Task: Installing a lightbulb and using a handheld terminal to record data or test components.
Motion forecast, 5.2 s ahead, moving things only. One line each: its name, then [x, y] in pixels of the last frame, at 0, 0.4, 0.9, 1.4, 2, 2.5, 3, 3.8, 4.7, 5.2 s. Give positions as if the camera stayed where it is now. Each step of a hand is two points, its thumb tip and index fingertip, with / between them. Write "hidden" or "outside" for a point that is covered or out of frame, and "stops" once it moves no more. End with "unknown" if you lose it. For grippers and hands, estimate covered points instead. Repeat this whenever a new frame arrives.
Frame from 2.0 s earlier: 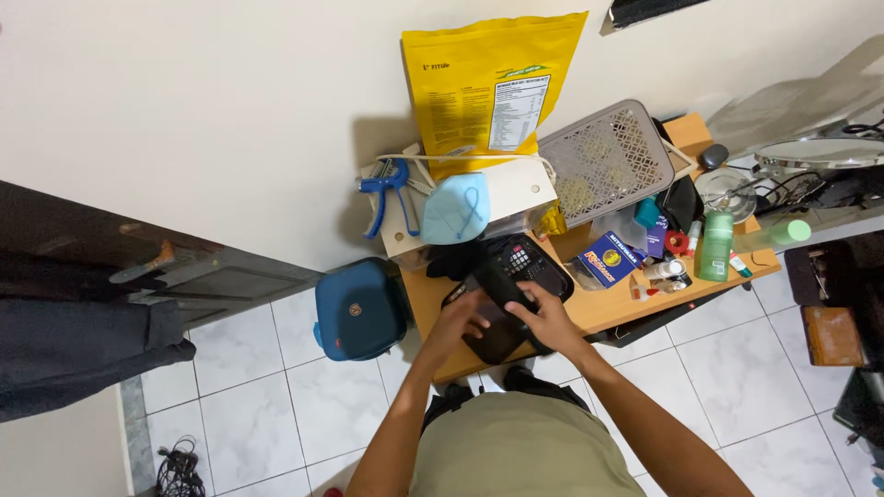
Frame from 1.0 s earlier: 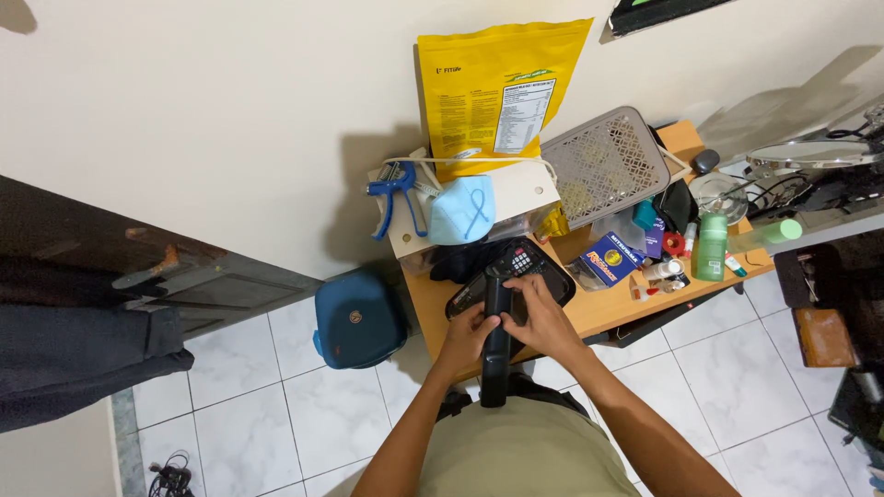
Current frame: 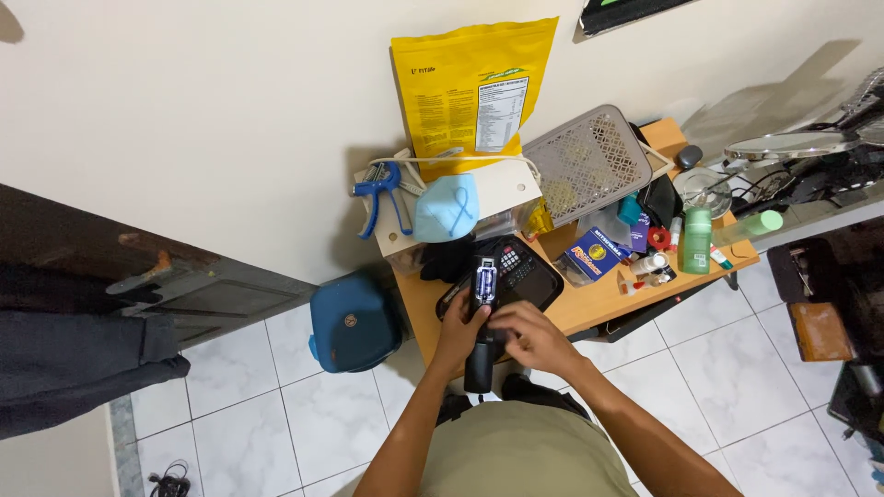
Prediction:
long black handheld device: [482, 329] [479, 329] [480, 327] [488, 340] [489, 350] [481, 327] [435, 335] [445, 342] [465, 291] [461, 292]
small blue battery: [489, 283] [489, 286] [490, 286] hidden hidden [492, 275] [480, 307] [485, 287] hidden hidden
small blue battery: [482, 283] [484, 286] [484, 287] hidden hidden hidden hidden hidden [499, 293] [502, 305]
left hand: [487, 307]/[479, 288] [488, 311]/[477, 290] [490, 313]/[477, 290] [504, 327]/[485, 294] [505, 323]/[495, 310] [491, 305]/[475, 275] [445, 312]/[437, 291] [455, 325]/[447, 297] [495, 307]/[472, 271] [455, 281]/[381, 282]
right hand: [509, 337]/[495, 326] [526, 305]/[526, 323] [515, 307]/[519, 322] [493, 302]/[497, 309] [481, 287]/[488, 290] [492, 288]/[493, 262] [483, 305]/[485, 298] [483, 288]/[478, 281] [505, 284]/[497, 276] [509, 294]/[497, 287]

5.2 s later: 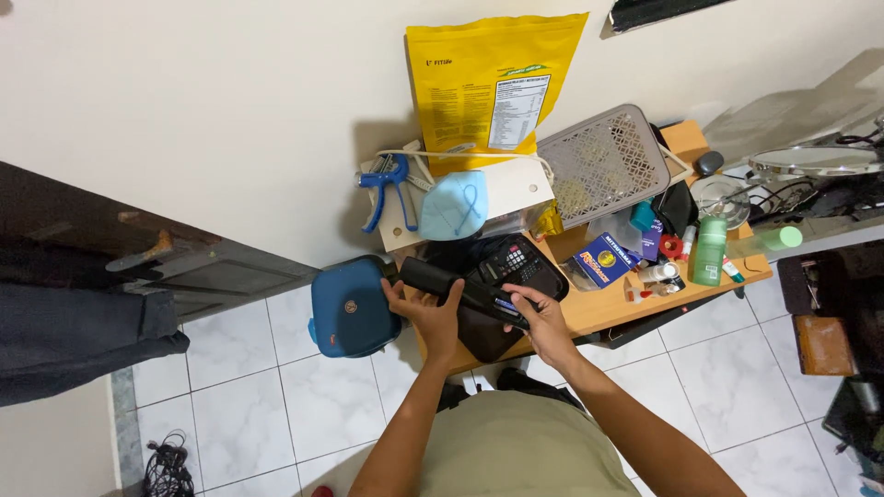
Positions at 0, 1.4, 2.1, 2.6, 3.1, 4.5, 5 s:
long black handheld device: [466, 293] [438, 285] [445, 280] [439, 294] [404, 302] [447, 320] [492, 314]
small blue battery: [507, 308] [483, 317] hidden hidden [486, 310] hidden hidden
left hand: [460, 282]/[385, 279] [451, 273]/[455, 267] [460, 273]/[466, 261] [443, 276]/[448, 261] [403, 289]/[410, 272] [449, 309]/[452, 292] [459, 316]/[458, 317]
right hand: [515, 297]/[503, 289] [489, 347]/[492, 346] [486, 350]/[486, 344] [479, 320]/[479, 303] [495, 305]/[492, 299] [493, 339]/[481, 330] [542, 290]/[540, 292]

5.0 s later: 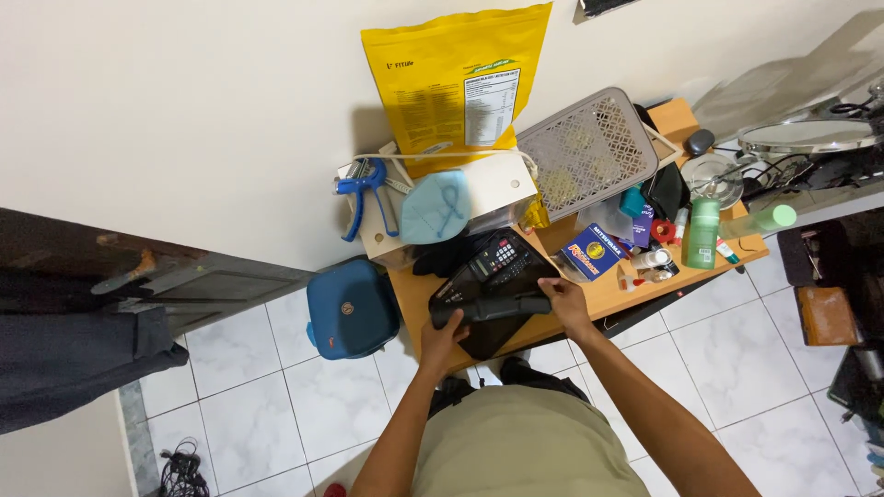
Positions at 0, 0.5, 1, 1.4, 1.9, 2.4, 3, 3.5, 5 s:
long black handheld device: [490, 308] [492, 325] [498, 332] stops
black remote with white keys: [489, 262] [489, 262] [482, 264] [485, 261] [492, 253] [501, 251] [485, 265] [464, 297] [426, 302]
left hand: [457, 311]/[457, 313] [475, 337]/[454, 334] [473, 322]/[452, 317] [473, 292]/[478, 272] [478, 288]/[484, 272] [485, 284]/[479, 262] [488, 297]/[465, 272] [445, 310]/[464, 311] [416, 316]/[429, 300]
right hand: [540, 281]/[539, 283] [522, 270]/[526, 278] [507, 270]/[500, 260] [503, 259]/[493, 253] [504, 263]/[509, 256] [521, 272]/[525, 265] [524, 276]/[526, 273] [518, 274]/[521, 269] [469, 297]/[476, 283]

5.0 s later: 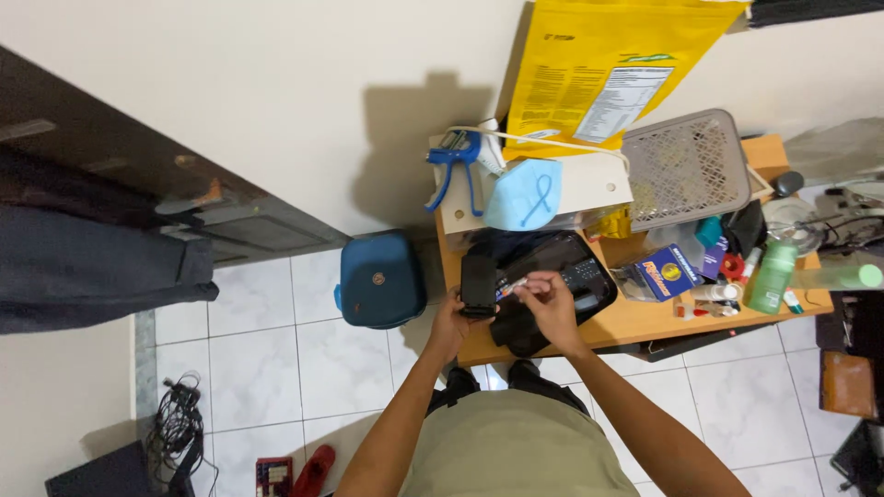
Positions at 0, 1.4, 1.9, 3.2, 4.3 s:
black remote with white keys: [478, 286] [499, 259] [533, 273] [545, 260] [545, 260]
slim black remote with dark keys: [580, 275] [580, 275] [580, 275] [541, 286] [522, 302]
left hand: [461, 298]/[475, 284] [510, 287]/[507, 259] [531, 310]/[535, 274] [489, 316]/[492, 301] [488, 311]/[489, 299]
right hand: [520, 290]/[529, 277] [537, 301]/[533, 280] [550, 286]/[554, 268] [557, 290]/[549, 269] [543, 298]/[532, 269]

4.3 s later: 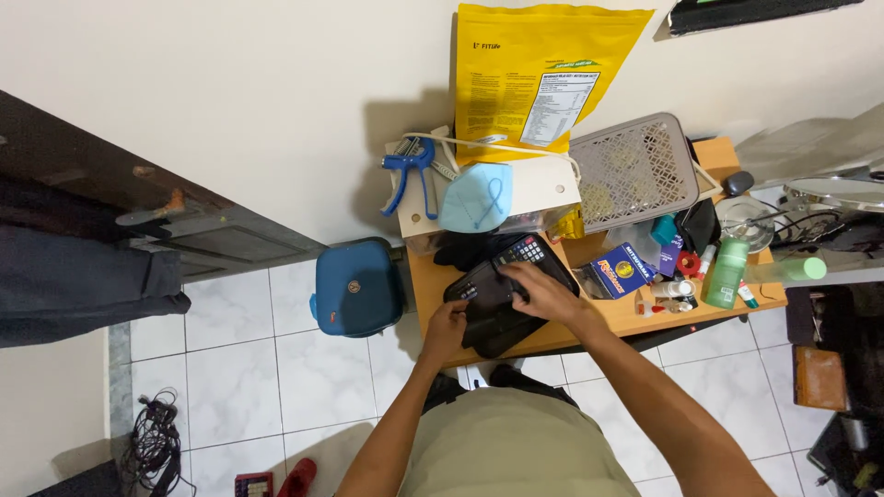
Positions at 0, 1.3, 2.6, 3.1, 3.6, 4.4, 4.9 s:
slim black remote with dark keys: [495, 301] [438, 305] [495, 300] [508, 294] [503, 293] [498, 298] [506, 295]
left hand: [464, 312]/[465, 300] [428, 311]/[435, 308] [482, 298]/[492, 297] [489, 297]/[499, 289] stops
right hand: [514, 297]/[502, 268] [466, 295]/[480, 278] [507, 307]/[508, 296] [518, 291]/[535, 261] [544, 273]/[544, 265] [508, 301]/[511, 277] [515, 294]/[530, 270]

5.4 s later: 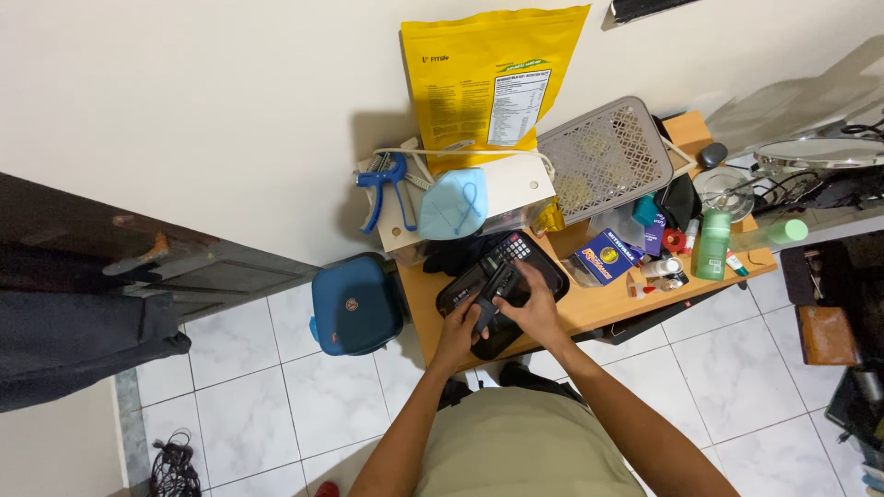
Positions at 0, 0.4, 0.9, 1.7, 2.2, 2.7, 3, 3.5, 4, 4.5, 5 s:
long black handheld device: [500, 337] [500, 337] [500, 337] [500, 337] [500, 337] [500, 337] [494, 335] [465, 328] [443, 339] [428, 340] [419, 345]
left hand: [477, 305]/[483, 293] [477, 307]/[482, 292] [471, 306]/[478, 295] [482, 303]/[473, 282] [483, 307]/[472, 286] [455, 312]/[452, 301] [483, 341]/[474, 319] [477, 339]/[469, 320] [460, 342]/[455, 328] [435, 325]/[441, 329] [432, 340]/[433, 342]
right hand: [497, 299]/[517, 259] [497, 297]/[512, 267] [503, 294]/[507, 270] [535, 276]/[529, 271] [538, 277]/[529, 259] [516, 304]/[517, 286] [520, 329]/[506, 301] [486, 327]/[469, 306] [474, 304]/[476, 284] [447, 356]/[440, 346] [479, 290]/[472, 285]

